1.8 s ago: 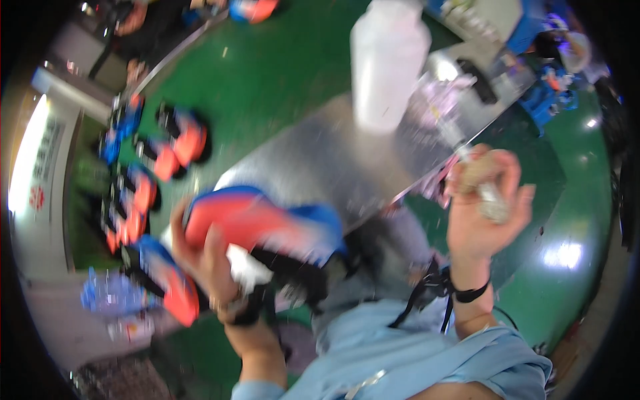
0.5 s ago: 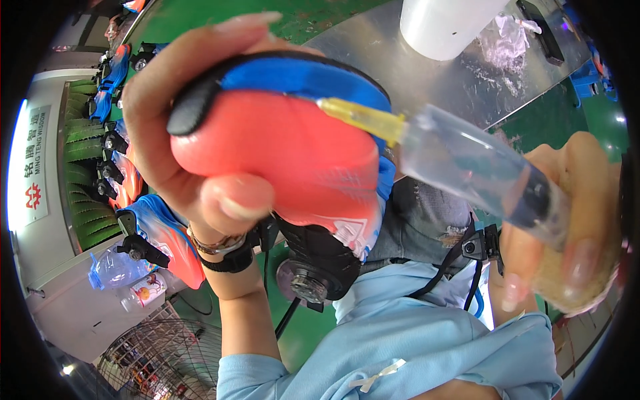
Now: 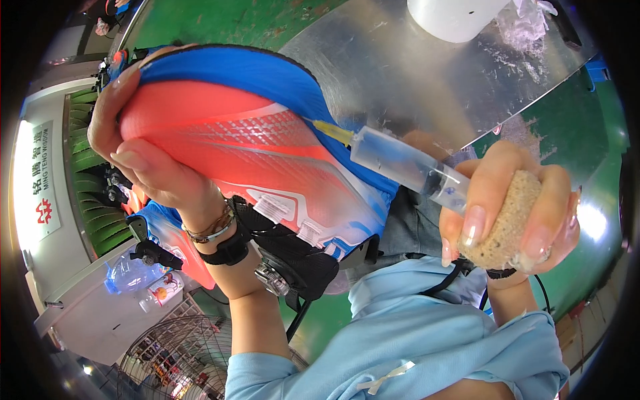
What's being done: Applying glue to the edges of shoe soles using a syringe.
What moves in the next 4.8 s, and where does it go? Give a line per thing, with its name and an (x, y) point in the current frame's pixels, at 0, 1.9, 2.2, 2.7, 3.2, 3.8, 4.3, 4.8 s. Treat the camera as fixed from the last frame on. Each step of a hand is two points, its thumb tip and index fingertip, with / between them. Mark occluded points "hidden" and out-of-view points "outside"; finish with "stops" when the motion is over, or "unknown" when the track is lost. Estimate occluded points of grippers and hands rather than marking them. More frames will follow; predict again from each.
glue syringe with yellow needle and padded grip: (415, 170) (421, 217) (446, 260) (516, 244) (518, 228) (500, 226) (578, 190) (576, 103)
coral and blue sneaker: (265, 160) (336, 210) (339, 209) (370, 178) (367, 152) (354, 113) (272, 78) (165, 55)
left hand: (113, 156)/(121, 73) (349, 293)/(356, 266) (366, 285)/(383, 240) (436, 214)/(445, 152) (450, 173)/(451, 112) (429, 125)/(447, 119) (294, 90)/(316, 76) (235, 18)/(246, 16)
right hand: (569, 217)/(526, 261) (521, 218)/(450, 177) (547, 278)/(506, 246) (577, 311)/(582, 296) (561, 340)/(548, 310) (518, 337)/(491, 311) (569, 298)/(564, 248) (595, 164)/(572, 125)

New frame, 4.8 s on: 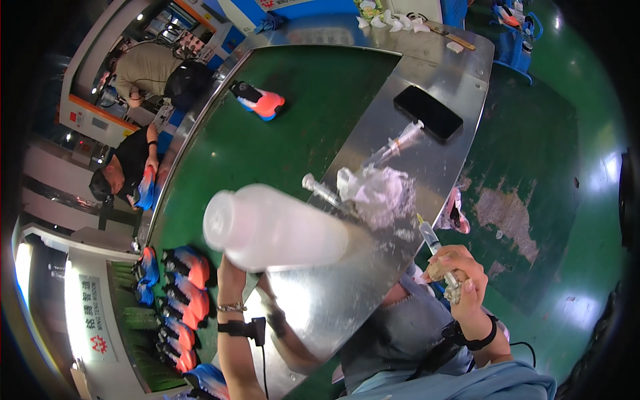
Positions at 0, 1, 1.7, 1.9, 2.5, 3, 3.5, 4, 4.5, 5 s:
glue syringe with yellow needle and padded grip: (434, 243) (433, 232) (415, 275) (343, 386) (343, 385) (322, 347) (314, 362) (334, 350) (315, 344) (319, 365)
coral and blue sneaker: (260, 101) (240, 210) (266, 392) outside outside (255, 361) (259, 349) (260, 337) (274, 338) (307, 362)
left hand: (227, 251)/(235, 245) (243, 260)/(253, 251) (244, 387)/(229, 377) (258, 391)/(216, 369) outside/(242, 366) (219, 376)/(187, 323) (191, 349)/(185, 307) (194, 317)/(195, 303) (229, 370)/(236, 372) outside/(332, 391)
right hand: (469, 280)/(441, 260) (455, 250)/(432, 236) (468, 275)/(424, 255) outside outside (369, 349)/(348, 398) (373, 342)/(334, 371) (384, 334)/(351, 356) (352, 330)/(317, 337) (356, 358)/(326, 363)

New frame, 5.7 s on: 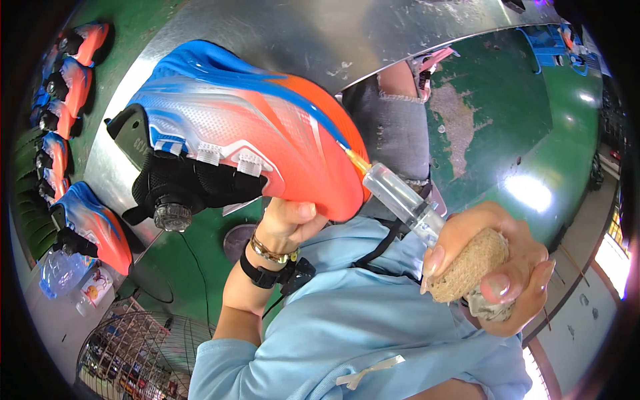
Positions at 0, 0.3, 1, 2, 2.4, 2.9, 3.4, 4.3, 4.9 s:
glue syringe with yellow needle and padded grip: (408, 203) (449, 185) (450, 142) (530, 106) (530, 68) (499, 35) (474, 20) (540, 92) (535, 73)
coral and blue sneaker: (245, 135) (262, 117) (263, 76) (221, 74) (106, 31) stops
left hand: (306, 211)/(325, 141) (341, 164)/(358, 89) (326, 56)/(365, 37) (279, 69)/(300, 66) (99, 36)/(115, 31) outside unknown
right hand: (487, 202)/(396, 206) (518, 294)/(464, 294) (519, 309)/(453, 315) (535, 248)/(518, 193) (527, 129)/(532, 88) (496, 50)/(504, 34) (491, 55)/(488, 39) (533, 124)/(535, 108) (540, 107)/(528, 82)

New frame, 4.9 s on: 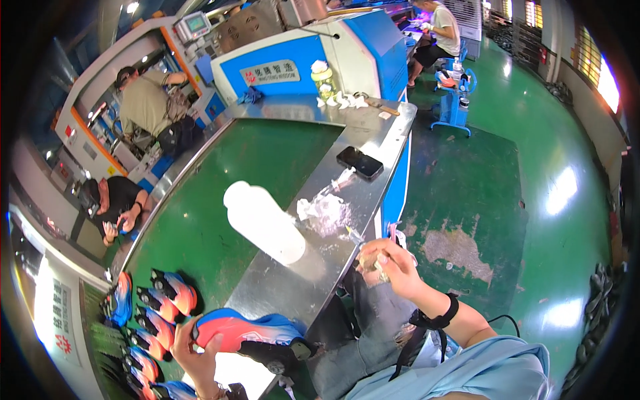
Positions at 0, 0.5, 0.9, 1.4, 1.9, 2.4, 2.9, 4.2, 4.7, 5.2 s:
glue syringe with yellow needle and padded grip: (362, 246) (345, 238) (341, 247) (300, 279) (285, 300) (277, 304) (275, 313) (284, 309) (293, 325) (315, 337)
coral and blue sneaker: (250, 338) (248, 336) (243, 335) (229, 326) (224, 316) (229, 313) (236, 326) (256, 345) (280, 346) (275, 341)
left hand: (218, 335)/(198, 319) (222, 332)/(204, 317) (222, 329)/(208, 314) (240, 327)/(213, 299) (248, 339)/(217, 290) (208, 309)/(192, 282) (174, 301)/(179, 281) (213, 374)/(219, 371) (296, 384)/(301, 372) (304, 364)/(312, 338)
right hand: (377, 255)/(365, 252) (349, 238)/(342, 234) (351, 239)/(342, 236) (347, 260)/(320, 276) (296, 269)/(305, 289) (295, 290)/(304, 310) (304, 290)/(299, 318) (309, 294)/(288, 305) (321, 306)/(298, 317) (357, 315)/(328, 339)

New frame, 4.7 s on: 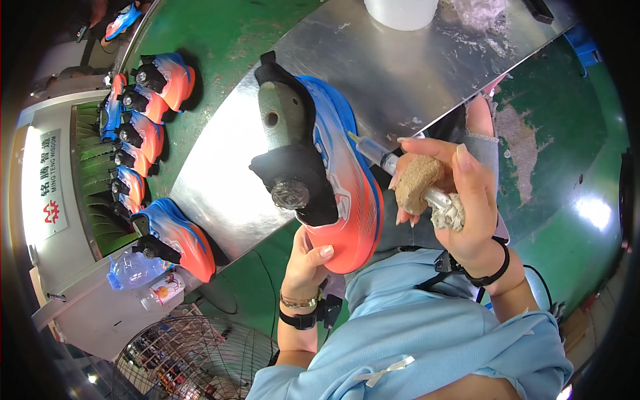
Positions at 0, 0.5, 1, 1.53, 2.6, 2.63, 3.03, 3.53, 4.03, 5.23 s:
glue syringe with yellow needle and padded grip: (385, 160) (438, 219) (483, 192) (469, 166) (483, 173) (493, 169) (516, 57) (482, 38) (472, 41) hidden
coral and blue sneaker: (320, 170) (317, 161) (339, 132) (329, 94) (321, 84) (318, 85) (183, 55) (183, 55) (183, 55) hidden
left hand: (328, 248)/(337, 220) (358, 226)/(375, 169) (394, 171)/(405, 103) (378, 101)/(398, 76) (372, 92)/(391, 86) (368, 94)/(387, 87) (186, 74)/(196, 72) (175, 241)/(147, 263) (180, 234)/(177, 244) unknown
right hand: (467, 151)/(402, 145) (554, 247)/(472, 248) (583, 272)/(538, 231) (530, 256)/(476, 231) (509, 247)/(479, 227) (516, 246)/(487, 226) (538, 81)/(515, 61) (490, 49)/(479, 28) (480, 51)/(465, 23) unknown

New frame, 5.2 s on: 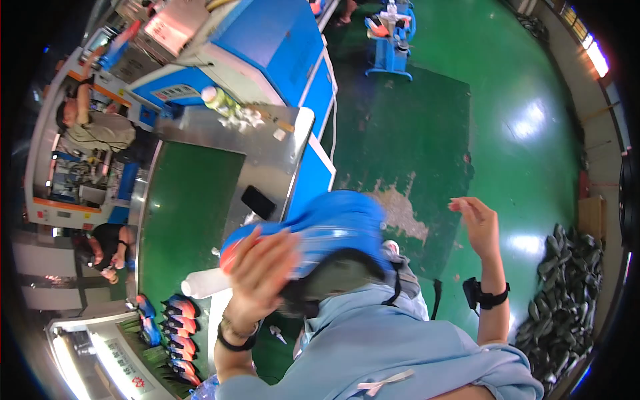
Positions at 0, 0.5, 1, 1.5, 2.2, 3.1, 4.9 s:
coral and blue sneaker: (310, 250) (518, 49) outside outside outside outside hidden
left hand: (293, 271)/(293, 253) (474, 87)/(504, 91) (449, 0)/outside outside outside outside/(384, 1) (369, 368)/(371, 368)
right hand: (464, 205)/(458, 204) (539, 162)/(533, 162) (540, 131)/(536, 135) (485, 33)/(485, 35) (444, 9)/(446, 11) (485, 80)/(487, 83) (310, 172)/(307, 172)

